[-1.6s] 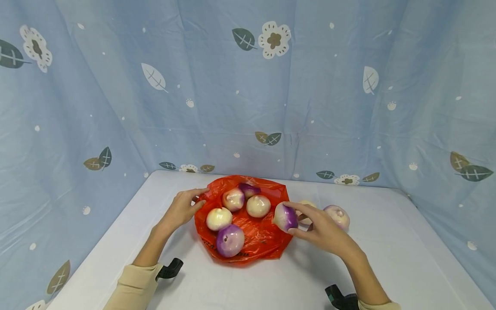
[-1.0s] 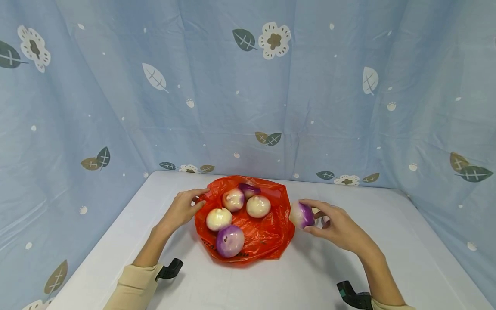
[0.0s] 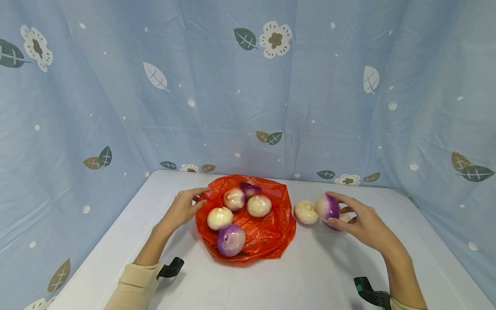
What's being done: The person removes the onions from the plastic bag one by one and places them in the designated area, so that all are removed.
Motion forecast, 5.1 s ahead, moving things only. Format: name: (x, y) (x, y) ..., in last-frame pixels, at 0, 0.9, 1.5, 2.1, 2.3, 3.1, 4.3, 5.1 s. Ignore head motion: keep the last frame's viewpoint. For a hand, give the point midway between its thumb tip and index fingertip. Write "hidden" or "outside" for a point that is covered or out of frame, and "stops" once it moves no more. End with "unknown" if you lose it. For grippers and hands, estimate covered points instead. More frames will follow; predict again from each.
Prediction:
small purple and white onion: (327, 207) (345, 203) (348, 205) (358, 205) (360, 206) (364, 213) (363, 220) (362, 220)
right hand: (328, 210) (347, 205) (350, 206) (360, 207) (361, 208) (364, 215) (361, 222) (363, 222)

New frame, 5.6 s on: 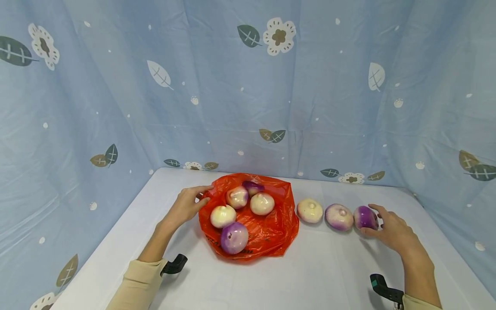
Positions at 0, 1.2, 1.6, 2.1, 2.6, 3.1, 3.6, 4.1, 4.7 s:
right hand: (368, 220) (353, 210) (342, 209) (323, 211) (302, 218) (288, 224) (277, 231) (272, 233) (262, 238)

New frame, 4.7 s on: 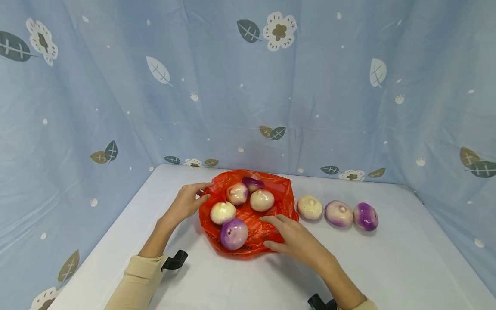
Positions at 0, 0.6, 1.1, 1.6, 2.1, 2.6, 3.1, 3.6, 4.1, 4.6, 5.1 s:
large purple onion: (234, 234) (234, 234) (234, 234) (233, 235) (234, 235) (234, 235) (238, 233) (240, 232) (252, 230) (268, 227) (281, 225)
right hand: (261, 234) (243, 233) (235, 237) (233, 238) (233, 238) (233, 237) (236, 237) (239, 235) (252, 233) (268, 231) (282, 229)

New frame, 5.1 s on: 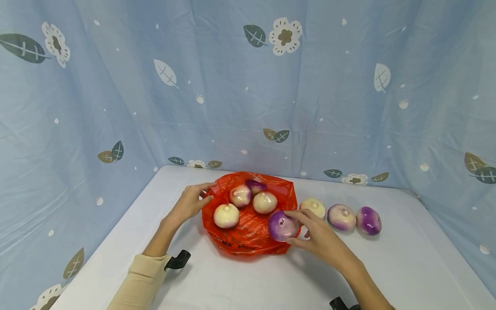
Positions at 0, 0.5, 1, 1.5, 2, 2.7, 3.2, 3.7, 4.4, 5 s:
large purple onion: (284, 226) (297, 222) (308, 216) (323, 211) (336, 207) (357, 204) (378, 203) (386, 207) (398, 213) (400, 221)
right hand: (285, 230) (300, 226) (313, 222) (328, 216) (341, 213) (364, 209) (385, 208) (392, 211) (405, 216) (408, 222)

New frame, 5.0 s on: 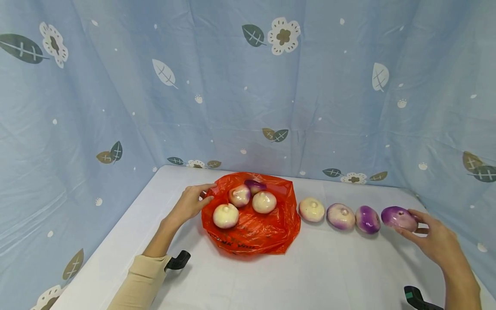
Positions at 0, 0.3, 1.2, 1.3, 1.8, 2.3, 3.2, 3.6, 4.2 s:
right hand: (406, 221) (406, 225) (403, 228) (403, 229) (402, 229) (403, 228) (406, 220) (399, 216) (389, 211)

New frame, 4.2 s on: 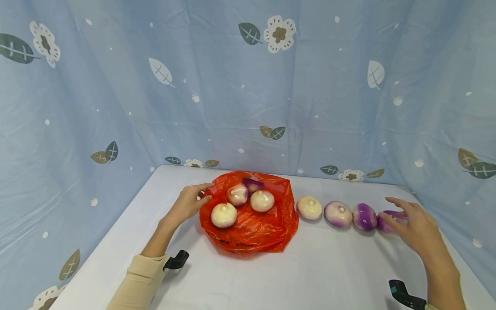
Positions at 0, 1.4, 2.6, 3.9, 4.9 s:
right hand: (386, 209) (349, 210) (313, 208) (276, 209) (263, 204)

